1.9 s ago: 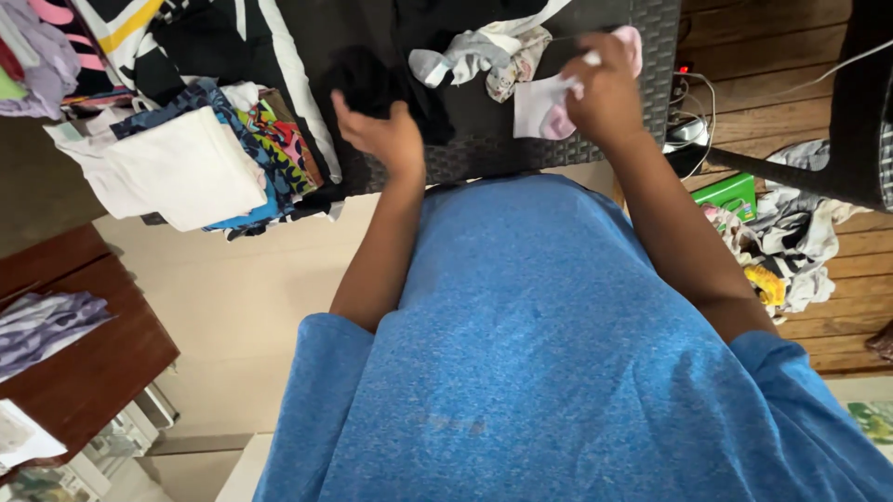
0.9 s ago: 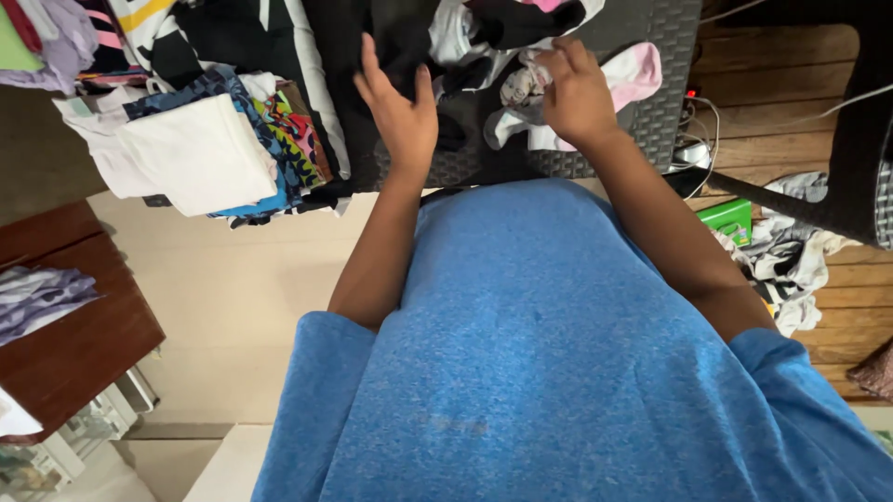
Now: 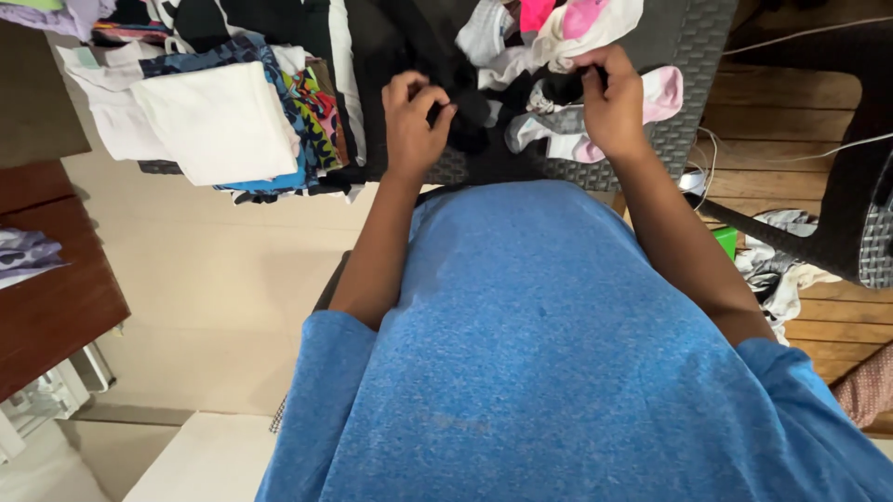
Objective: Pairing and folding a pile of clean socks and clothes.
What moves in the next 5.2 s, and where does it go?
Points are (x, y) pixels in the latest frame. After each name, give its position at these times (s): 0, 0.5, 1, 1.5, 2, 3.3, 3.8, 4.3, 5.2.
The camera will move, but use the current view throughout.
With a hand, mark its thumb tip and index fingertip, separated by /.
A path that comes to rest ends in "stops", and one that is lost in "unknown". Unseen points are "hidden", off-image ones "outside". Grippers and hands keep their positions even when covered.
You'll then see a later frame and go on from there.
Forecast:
black sock: (391, 77) (392, 65) (413, 69) (429, 32) (529, 48) (552, 20) (540, 43) (544, 43) (487, 45)
black ankle sock: (565, 85) (564, 91) (587, 110) (548, 80) hidden hidden hidden hidden (566, 67)
long black sock: (426, 49) (520, 53) (623, 17) stops
left hand: (451, 109)/(445, 102) (437, 113)/(427, 71) (421, 81)/(405, 70) (417, 52)/(411, 38) (527, 84)/(527, 47) (542, 71)/(536, 49) (509, 34)/outside (478, 35)/(467, 20) (463, 20)/(449, 10)
right hand: (585, 72)/(580, 64) (568, 53)/(578, 65) (601, 64)/(623, 33) (566, 72)/(574, 57) (540, 94)/(561, 80) (571, 59)/(567, 46) (554, 83)/(563, 65) (587, 66)/(595, 64) (604, 28)/(598, 18)

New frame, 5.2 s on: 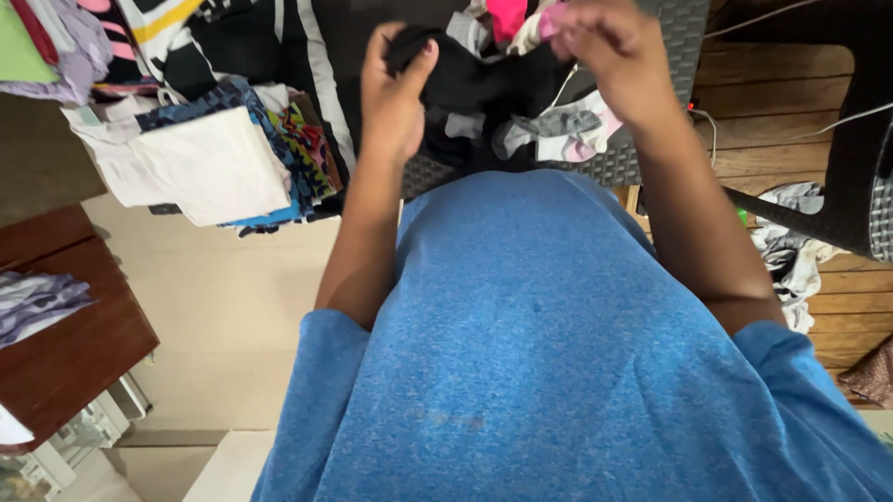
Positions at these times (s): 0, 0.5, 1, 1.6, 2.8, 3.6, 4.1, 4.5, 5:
black sock: (453, 72) (418, 76) (380, 90) (347, 102) (500, 92) (498, 87) (497, 88) (495, 83) (498, 90)
black sock with grey patch: (455, 138) (455, 138) (455, 138) (436, 138) (422, 76) stops
black ankle sock: (537, 81) (504, 94) (536, 81) (575, 66) stops
left hand: (431, 47)/(417, 39) (406, 62)/(385, 47) (360, 90)/(340, 80) (331, 109)/(311, 104) (477, 103)/(479, 83) (480, 97)/(481, 77) (480, 95)/(481, 75) (495, 91)/(485, 81) (479, 94)/(480, 64)
right hand: (570, 39)/(562, 31) (527, 84)/(523, 52) unknown

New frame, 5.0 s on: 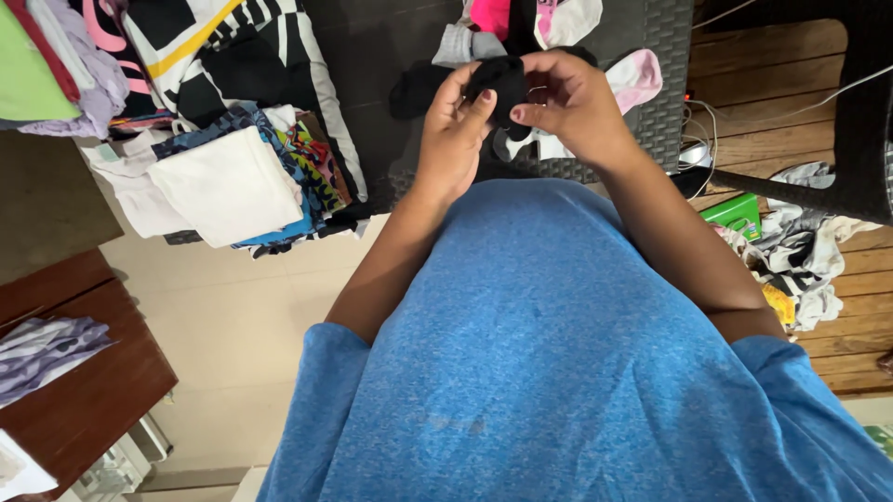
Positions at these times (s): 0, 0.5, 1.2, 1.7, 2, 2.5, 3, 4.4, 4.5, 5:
black sock: (502, 89) (519, 97) (529, 118) (518, 124) (492, 125) (484, 128) (375, 120) (347, 61) stops
black sock with grey patch: (417, 91) (417, 91) (417, 91) (417, 91) (417, 91) (417, 91) (417, 91) (504, 79) (517, 86) (554, 113)
black ankle sock: (575, 57) (575, 57) (575, 57) (575, 57) (575, 57) (575, 57) (575, 57) (551, 70) (559, 69) (578, 70)
left hand: (485, 94)/(483, 67) (513, 120)/(507, 75) (520, 145)/(507, 134) (516, 154)/(502, 142) (485, 124)/(471, 112) (498, 142)/(468, 110) (396, 104)/(372, 102) (467, 84)/(457, 78) (470, 84)/(456, 90) (511, 118)/(497, 92)
right hand: (516, 114)/(518, 70) (543, 112)/(540, 90) (539, 120)/(552, 103) (531, 116)/(520, 110) (512, 135)/(502, 115) (516, 109)/(505, 93) (415, 118)/(409, 93) (561, 71)/(564, 68) (581, 65)/(580, 65) (621, 72)/(624, 46)

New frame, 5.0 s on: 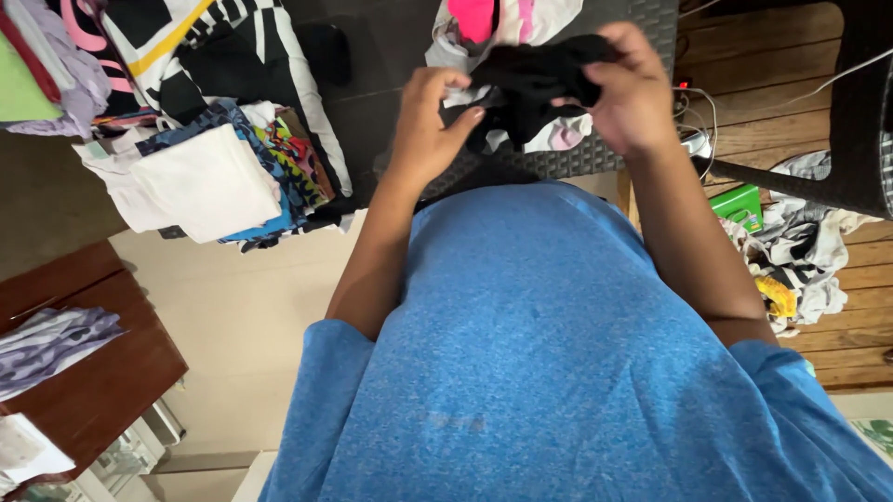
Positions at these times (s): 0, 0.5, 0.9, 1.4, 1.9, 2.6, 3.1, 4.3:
black sock with grey patch: (525, 109) (512, 109) (494, 122) (483, 113) (472, 123) (403, 148) stops
black ankle sock: (544, 66) (481, 54) (489, 52) (489, 52) (489, 52) (491, 59) (489, 62) (491, 85)
left hand: (481, 115)/(464, 89) (436, 94)/(431, 91) (503, 135)/(488, 85) (441, 101)/(432, 89) (474, 98)/(473, 79) (409, 125)/(383, 92) (455, 81)/(443, 63) (463, 110)/(443, 67)
right hand: (589, 66)/(590, 40) (522, 120)/(522, 80) (506, 125)/(497, 120) (548, 111)/(545, 83) (498, 129)/(493, 84) (504, 87)/(524, 60) (506, 44)/(496, 38) (541, 76)/(525, 61)

